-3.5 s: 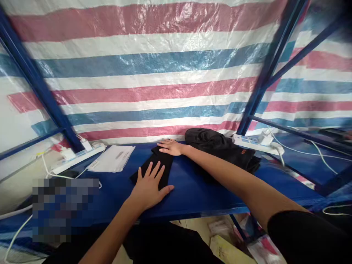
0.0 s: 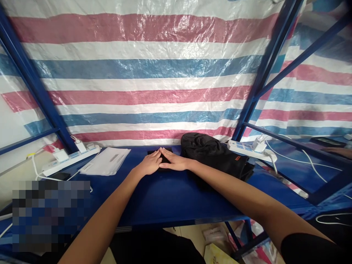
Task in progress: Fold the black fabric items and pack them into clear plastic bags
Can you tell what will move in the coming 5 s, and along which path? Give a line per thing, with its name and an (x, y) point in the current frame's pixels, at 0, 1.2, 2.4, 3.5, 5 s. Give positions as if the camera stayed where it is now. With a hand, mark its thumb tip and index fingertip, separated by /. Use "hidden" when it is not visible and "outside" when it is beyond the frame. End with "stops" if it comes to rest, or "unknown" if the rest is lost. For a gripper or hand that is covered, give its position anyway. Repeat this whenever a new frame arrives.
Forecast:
left hand: (162, 159)/(165, 152) (156, 160)/(157, 153) (155, 166)/(155, 163) (155, 168)/(153, 161) (154, 164)/(156, 159)
right hand: (160, 168)/(159, 150) (162, 169)/(158, 165) (162, 164)/(157, 162) (162, 163)/(158, 159) (161, 163)/(160, 160)

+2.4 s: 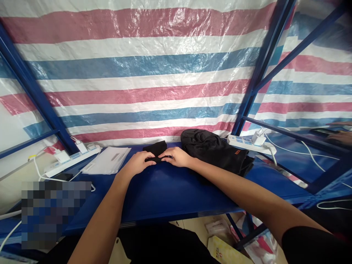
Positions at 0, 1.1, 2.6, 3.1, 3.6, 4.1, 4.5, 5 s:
black fabric item: (156, 152) (155, 153) (157, 157) (158, 161) (162, 157) stops
left hand: (156, 163)/(155, 160) (156, 165)/(154, 158) (155, 161)/(157, 156) (156, 160)/(155, 164) (155, 157)/(161, 156) (166, 164)/(162, 156) (166, 163)/(161, 153) (168, 164)/(168, 154)
right hand: (162, 160)/(158, 159) (162, 160)/(159, 156) (162, 160)/(161, 157) (163, 163)/(159, 158) (161, 162)/(159, 156) (163, 159)/(161, 153) (163, 156)/(163, 153) (163, 170)/(156, 150)

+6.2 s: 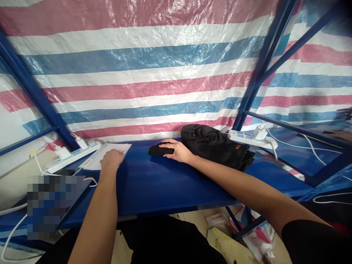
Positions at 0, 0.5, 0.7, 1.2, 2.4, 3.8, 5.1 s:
black fabric item: (161, 151) (161, 151) (161, 150) (161, 150) (160, 149) (167, 137) (163, 137)
clear plastic bag: (110, 154) (129, 142) (135, 149) (134, 143) (161, 137) (159, 134) (162, 136)
left hand: (123, 152)/(119, 155) (126, 144)/(129, 140) (133, 145)/(134, 143) (133, 143)/(136, 142) (157, 153)/(160, 137) (158, 144)/(153, 135) (169, 149)/(167, 153)
right hand: (165, 155)/(159, 147) (165, 155)/(159, 146) (164, 155)/(159, 146) (164, 155)/(159, 146) (162, 153)/(153, 148) (168, 136)/(166, 133) (166, 135)/(166, 139)

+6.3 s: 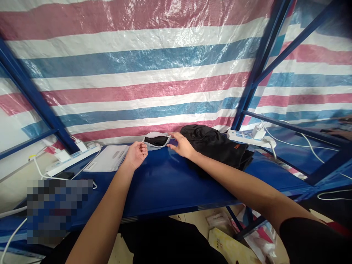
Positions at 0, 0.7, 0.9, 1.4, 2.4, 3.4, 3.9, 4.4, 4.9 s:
black fabric item: (156, 141) hidden hidden hidden (153, 143) (156, 143) (150, 144) (142, 150) (134, 156)
clear plastic bag: (156, 141) (157, 143) (157, 144) (159, 144) (155, 142) (158, 143) (151, 144) (141, 150) (134, 156)
left hand: (144, 143)/(141, 144) (160, 148)/(162, 148) (154, 145)/(156, 144) (155, 144)/(157, 142) (142, 141)/(143, 141) (145, 141)/(144, 138) (140, 139)/(139, 141) (158, 160)/(148, 157) (126, 145)/(123, 151)
right hand: (167, 145)/(166, 136) (164, 147)/(161, 148) (164, 143)/(163, 145) (167, 142)/(166, 145) (168, 139)/(170, 143) (172, 135)/(173, 138) (171, 138)/(172, 136) (168, 142)/(169, 139) (167, 144)/(168, 141)

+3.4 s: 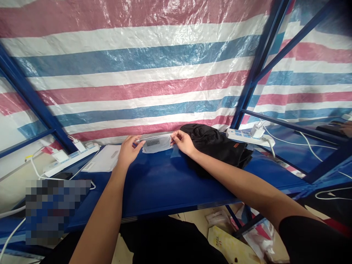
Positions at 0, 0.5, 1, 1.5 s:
black fabric item: (155, 142) (149, 144) (141, 150) (133, 155)
clear plastic bag: (157, 142) (150, 144) (140, 150) (133, 155)
left hand: (144, 141)/(142, 138) (138, 138)/(137, 140) (157, 160)/(147, 156) (124, 144)/(122, 151)
right hand: (171, 135)/(172, 137) (170, 137)/(171, 135) (167, 141)/(168, 138) (166, 143)/(167, 140)

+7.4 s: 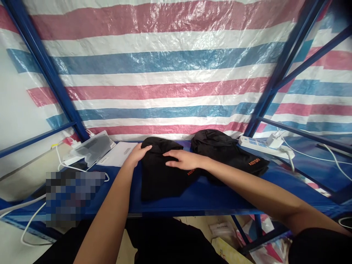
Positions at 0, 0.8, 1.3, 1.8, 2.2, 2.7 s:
black fabric item with orange logo: (167, 169) (167, 161) stops
left hand: (154, 145)/(153, 145) (152, 147)/(153, 140) (171, 156)/(163, 148) (162, 153)/(161, 150) (163, 152)/(157, 146) (161, 152)/(160, 148)
right hand: (167, 164)/(163, 156) (163, 158)/(167, 148) (169, 151)/(177, 143) (169, 153)/(169, 148) (169, 154)/(170, 142) (174, 151)/(171, 146)

